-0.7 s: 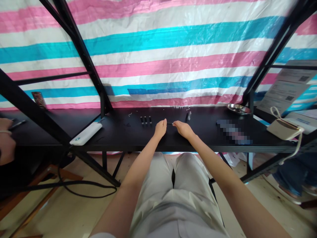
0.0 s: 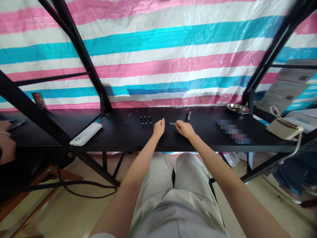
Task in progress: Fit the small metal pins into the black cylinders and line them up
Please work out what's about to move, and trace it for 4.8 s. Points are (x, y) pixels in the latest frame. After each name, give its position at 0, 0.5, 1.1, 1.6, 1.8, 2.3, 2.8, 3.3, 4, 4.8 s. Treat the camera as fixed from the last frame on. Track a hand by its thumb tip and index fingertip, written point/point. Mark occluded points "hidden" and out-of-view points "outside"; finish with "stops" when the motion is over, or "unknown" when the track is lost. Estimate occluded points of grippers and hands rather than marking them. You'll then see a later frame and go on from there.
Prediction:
small black cylinder: (165, 123) (167, 122) (172, 125) (185, 118) (186, 116) stops
left hand: (164, 119)/(164, 127) (165, 122)/(166, 122) (171, 127)/(172, 125) (169, 126)/(169, 125) (169, 127)/(169, 126) (169, 127)/(170, 126) (169, 127)/(170, 126) (169, 127)/(170, 126) (160, 122)/(158, 117) (157, 121)/(149, 116)
right hand: (176, 125)/(176, 126) (175, 125)/(175, 124) (174, 127)/(172, 126) (184, 120)/(184, 121) (187, 119)/(187, 120) (186, 119)/(187, 119) (186, 119)/(187, 120) (186, 121)/(189, 122) (187, 122)/(191, 123) (185, 123)/(186, 127)

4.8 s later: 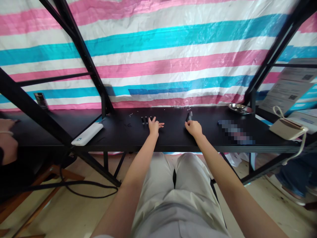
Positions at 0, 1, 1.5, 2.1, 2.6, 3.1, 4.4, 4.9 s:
small black cylinder: (151, 119) (171, 123) (170, 123) (167, 123) (174, 126) (187, 119) stops
left hand: (158, 121)/(150, 116) (172, 124)/(172, 123) (170, 124)/(170, 123) (169, 124)/(168, 123) (173, 128)/(174, 127) (172, 127)/(173, 127) stops
right hand: (186, 123)/(187, 127) (176, 125)/(176, 125) (177, 125)/(176, 123) (178, 124)/(177, 123) (177, 129)/(174, 128) (186, 122)/(186, 123) (189, 123)/(190, 122) (189, 123)/(191, 124)

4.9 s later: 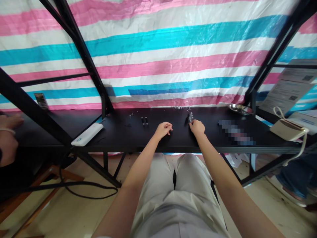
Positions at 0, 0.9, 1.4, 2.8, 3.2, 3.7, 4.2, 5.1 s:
small black cylinder: (147, 120) (147, 120) (150, 121) (165, 122) (165, 122) (173, 127) (179, 123) (186, 121)
left hand: (171, 127)/(171, 127) (156, 121)/(143, 117) (155, 118)/(152, 118) (167, 121)/(167, 121) (167, 122)/(168, 121) (173, 127)/(174, 128) stops
right hand: (190, 124)/(192, 124) (192, 121)/(195, 120) (192, 120)/(194, 118) (178, 125)/(178, 123) (178, 125)/(177, 124) (176, 129)/(174, 129) (180, 125)/(179, 124) (186, 123)/(186, 124)

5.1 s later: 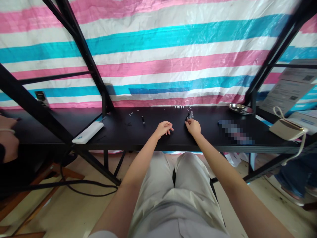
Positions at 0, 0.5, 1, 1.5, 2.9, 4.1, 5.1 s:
small black cylinder: (143, 120) (143, 120) (143, 120) (143, 120) (146, 119) (172, 124) (171, 123)
left hand: (172, 126)/(172, 126) (172, 127)/(172, 126) (172, 126)/(172, 126) (170, 124)/(169, 124) (149, 117)/(149, 119) (172, 124)/(172, 124) (171, 123)/(171, 122)
right hand: (186, 122)/(186, 123) (186, 122)/(187, 123) (189, 123)/(191, 125) (189, 124)/(192, 125) (188, 119)/(195, 121) (176, 127)/(176, 126) (177, 126)/(176, 125)

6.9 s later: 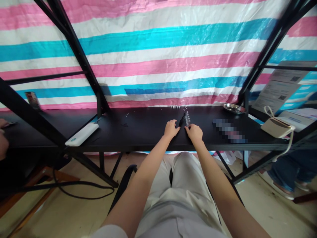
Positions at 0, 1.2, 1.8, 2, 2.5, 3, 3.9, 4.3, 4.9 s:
small black cylinder: (179, 124) (177, 119) (178, 120) (179, 119) (179, 123) (179, 124) (135, 119) (133, 120) (139, 120)
left hand: (179, 127)/(177, 121) (174, 119)/(174, 119) (176, 119)/(177, 117) (178, 120)/(179, 116) (180, 122)/(181, 122) (181, 127)/(180, 127) (136, 121)/(135, 121) (135, 122)/(133, 123) (141, 122)/(139, 124)
right hand: (186, 127)/(189, 128) (183, 127)/(184, 127) (183, 127)/(183, 127) (183, 127)/(184, 127) (182, 127)/(184, 127) (182, 128)/(182, 127) (181, 127)/(180, 127) (188, 124)/(190, 124) (187, 127)/(189, 126)

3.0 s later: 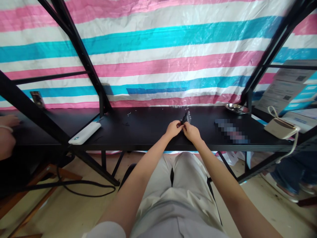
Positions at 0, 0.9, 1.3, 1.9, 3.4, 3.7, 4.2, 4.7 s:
small black cylinder: (184, 120) (184, 120) (184, 120) (184, 120) (184, 120) (184, 120) (183, 120) (170, 119)
small black cylinder: (181, 124) (136, 118) (135, 120) (141, 120) stops
left hand: (183, 127)/(181, 127) (138, 121)/(136, 120) (137, 122)/(135, 122) (143, 122)/(141, 123) (167, 123)/(168, 120) (181, 126)/(183, 118) (182, 123)/(183, 120) (171, 120)/(171, 120)
right hand: (184, 128)/(184, 127) (183, 127)/(182, 127) (190, 124)/(191, 124) (189, 127)/(191, 126) (188, 125)/(190, 125) (188, 125)/(189, 126) (189, 126)/(190, 126) (184, 125)/(184, 126)

